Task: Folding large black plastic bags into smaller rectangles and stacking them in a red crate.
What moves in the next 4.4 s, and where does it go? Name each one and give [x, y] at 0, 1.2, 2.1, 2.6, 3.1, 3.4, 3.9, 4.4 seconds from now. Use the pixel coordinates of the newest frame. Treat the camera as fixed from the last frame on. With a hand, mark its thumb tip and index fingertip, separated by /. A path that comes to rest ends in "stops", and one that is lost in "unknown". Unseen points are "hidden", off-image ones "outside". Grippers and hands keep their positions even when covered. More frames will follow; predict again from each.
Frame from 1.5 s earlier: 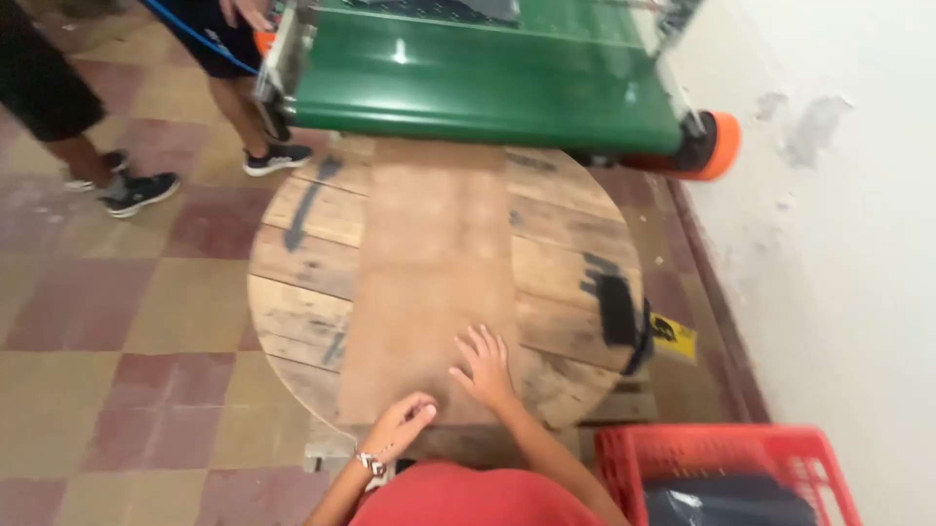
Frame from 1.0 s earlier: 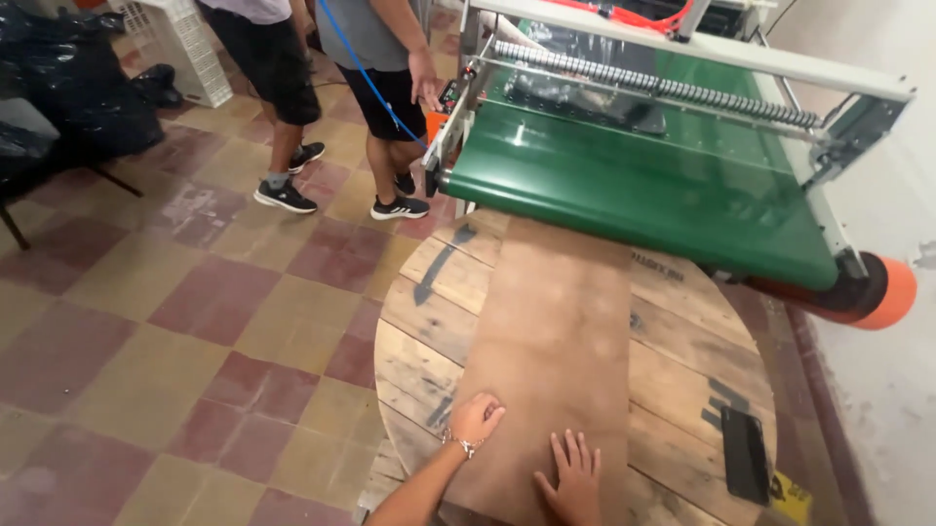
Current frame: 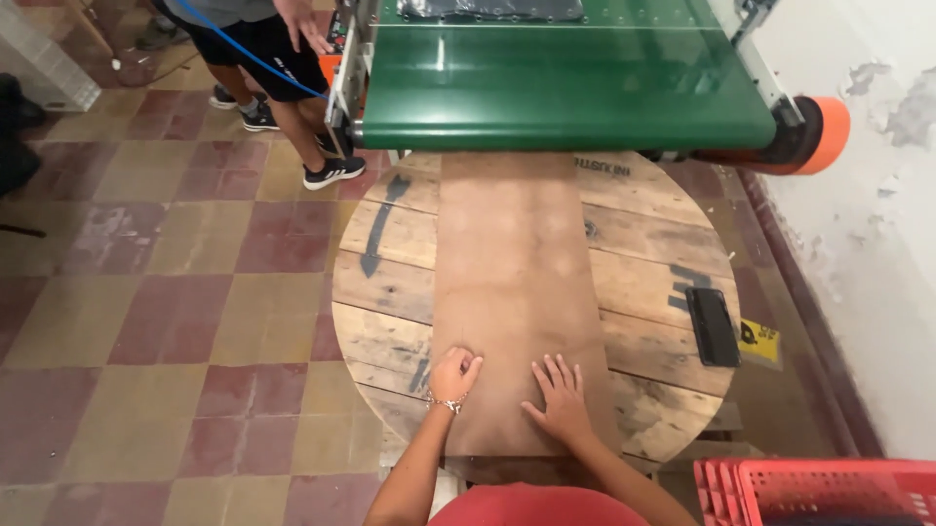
black plastic bag: [490, 9] [490, 9] [490, 9] [490, 9] [490, 9] [490, 9] [490, 9] [494, 131]
left hand: [479, 356]/[471, 366] [480, 355]/[469, 365] [483, 356]/[472, 362] [484, 355]/[474, 362] [483, 355]/[473, 362] [483, 326]/[480, 331] [485, 216]/[488, 225] [468, 181]/[475, 192]
right hand: [522, 403]/[532, 363] [522, 401]/[533, 361] [522, 404]/[534, 363] [523, 401]/[535, 363] [525, 401]/[534, 362] [540, 354]/[553, 321] [542, 350]/[556, 318] [545, 344]/[558, 313]

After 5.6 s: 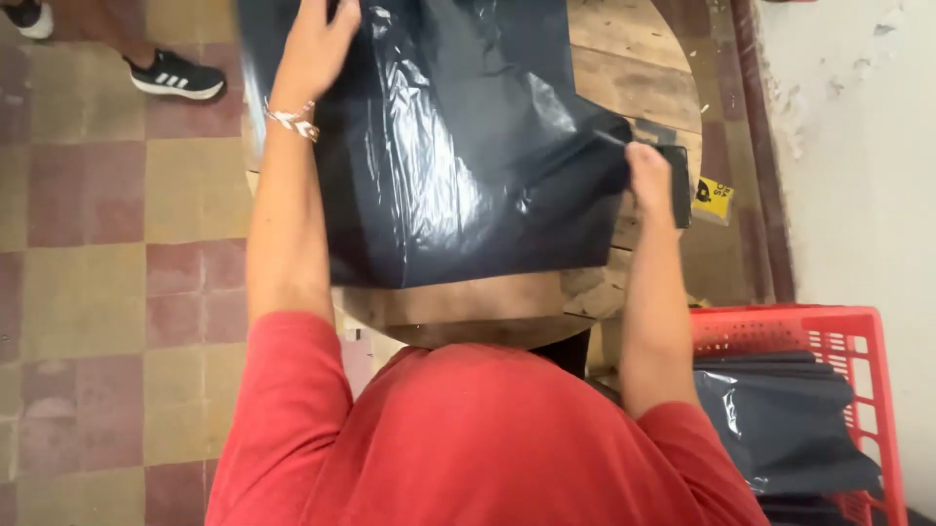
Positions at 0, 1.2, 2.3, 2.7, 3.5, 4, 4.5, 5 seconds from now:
black plastic bag: [446, 131] [442, 164] [452, 173] [438, 181] [443, 206] [451, 209] [441, 205] [444, 221]
right hand: [628, 152]/[629, 166] [550, 259]/[561, 241] [533, 70]/[535, 56] [548, 150]/[535, 152] [504, 172]/[517, 131] [570, 116]/[575, 114] [587, 238]/[587, 237] [550, 282]/[559, 263]

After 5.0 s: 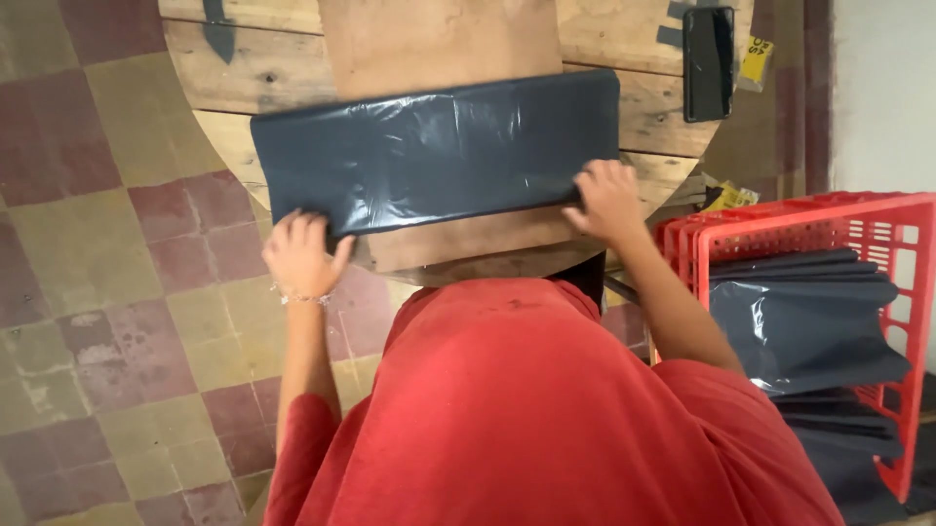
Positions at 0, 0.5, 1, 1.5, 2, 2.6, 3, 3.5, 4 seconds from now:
black plastic bag: [439, 155] [441, 157] [445, 162] [446, 164] [449, 178] [495, 133] [498, 151] [509, 143] [515, 155]
left hand: [353, 231]/[331, 219] [407, 213]/[371, 172] [456, 158]/[434, 106] [378, 252]/[364, 215] [426, 272]/[415, 262] [409, 154]/[401, 166] [417, 147]/[403, 143] [458, 166]/[438, 120] [507, 116]/[500, 103]
right hand: [567, 204]/[576, 182] [494, 191]/[511, 139] [462, 149]/[472, 94] [497, 198]/[509, 152] [416, 274]/[407, 231] [498, 205]/[494, 200] [493, 244]/[503, 245] [445, 245]/[457, 182] [500, 208]/[545, 155]

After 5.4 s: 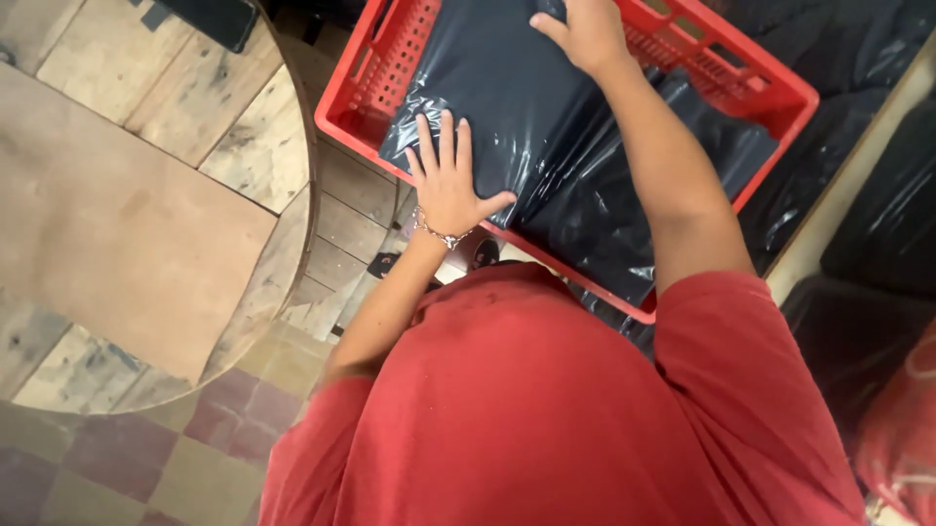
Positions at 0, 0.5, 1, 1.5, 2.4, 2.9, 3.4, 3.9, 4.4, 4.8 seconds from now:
black plastic bag: [497, 95] [490, 83] [473, 91] [461, 83] [487, 90] stops
left hand: [517, 192]/[461, 116] [516, 191]/[461, 113] [510, 194]/[464, 108] [504, 190]/[461, 103] [521, 191]/[483, 118] [581, 262]/[612, 204] [584, 261]/[612, 204] [447, 263]/[428, 219] [233, 323]/[194, 313] [189, 374]/[166, 369]
right hand: [533, 17]/outside outside [485, 84]/[459, 17] [474, 70]/[452, 7] [567, 74]/[581, 62] [645, 192]/[697, 133] [645, 193]/[694, 135] [666, 138]/[701, 97] [203, 205]/[172, 177] [198, 51]/outside

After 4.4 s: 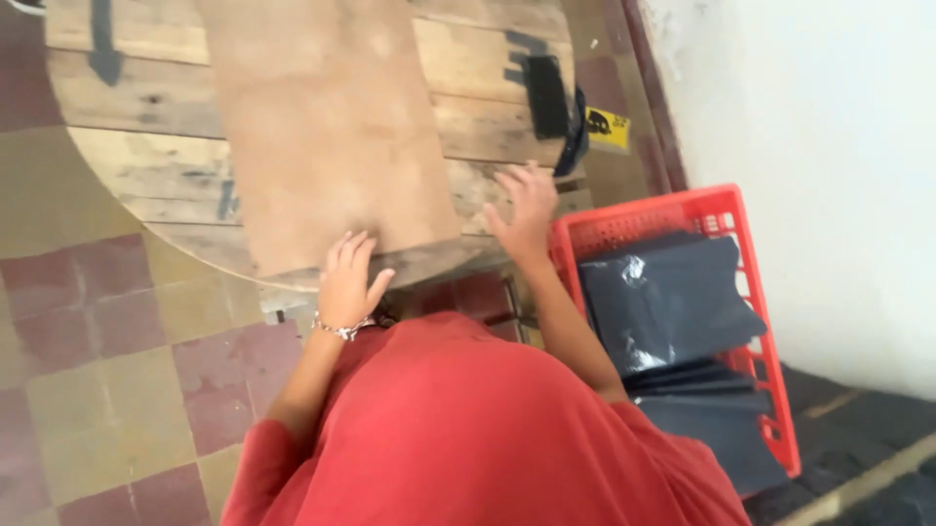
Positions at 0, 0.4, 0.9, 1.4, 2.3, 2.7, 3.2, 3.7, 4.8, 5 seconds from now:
left hand: [391, 273]/[374, 239] [298, 268]/[277, 246] [287, 241]/[274, 221] [298, 232]/[287, 214] [296, 227]/[286, 212] [296, 226]/[287, 210] [296, 227]/[287, 212] [295, 230]/[287, 214] [297, 220]/[289, 206] [297, 221]/[289, 205]
right hand: [489, 200]/[504, 173] [519, 111]/[559, 94] [522, 94]/[571, 70] [522, 99]/[570, 78] [558, 139]/[547, 117] [570, 75]/[564, 49] [562, 133]/[544, 114] [563, 129]/[543, 103] [571, 139]/[575, 119] [568, 139]/[572, 121]

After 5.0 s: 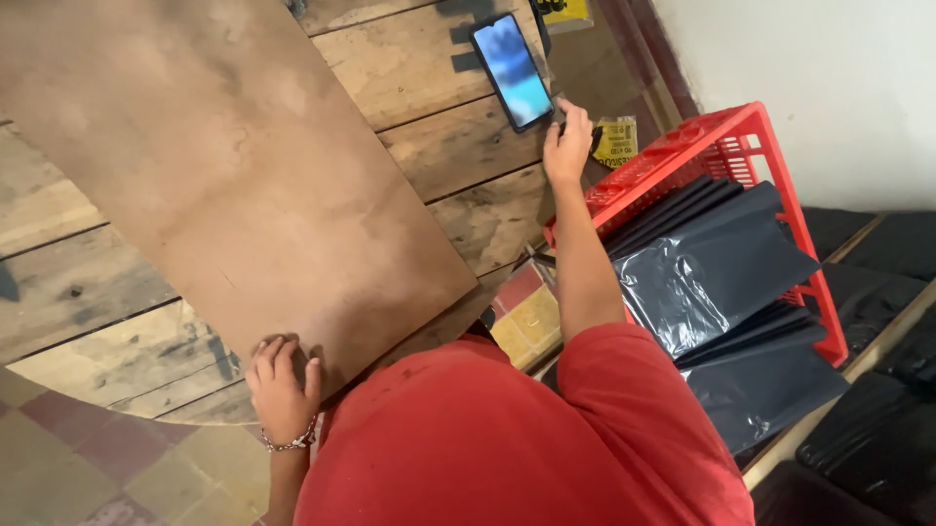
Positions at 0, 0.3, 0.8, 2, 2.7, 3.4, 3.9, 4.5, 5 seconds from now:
black plastic bag: [712, 269] [712, 269] [712, 269] [698, 268] [727, 272] [763, 287] [770, 264] [757, 250] [750, 254]
stack of folded black bags: [708, 262] [708, 262] [708, 262] [708, 262] [722, 276] [744, 289] [742, 274] [735, 263] [732, 266]
left hand: [312, 358]/[294, 342] [314, 358]/[295, 342] [331, 355]/[307, 337] [655, 327]/[630, 304] [716, 247]/[650, 232] [729, 256]/[672, 240] [705, 237]/[657, 221] [712, 230]/[660, 224] [695, 233]/[645, 217]
right hand: [560, 123]/[559, 99] [559, 124]/[561, 100] [487, 203]/[482, 192] [712, 255]/[750, 220] [734, 301]/[722, 295] [774, 317]/[736, 304] [790, 339]/[714, 315] [771, 325]/[717, 305] [762, 304]/[734, 290]

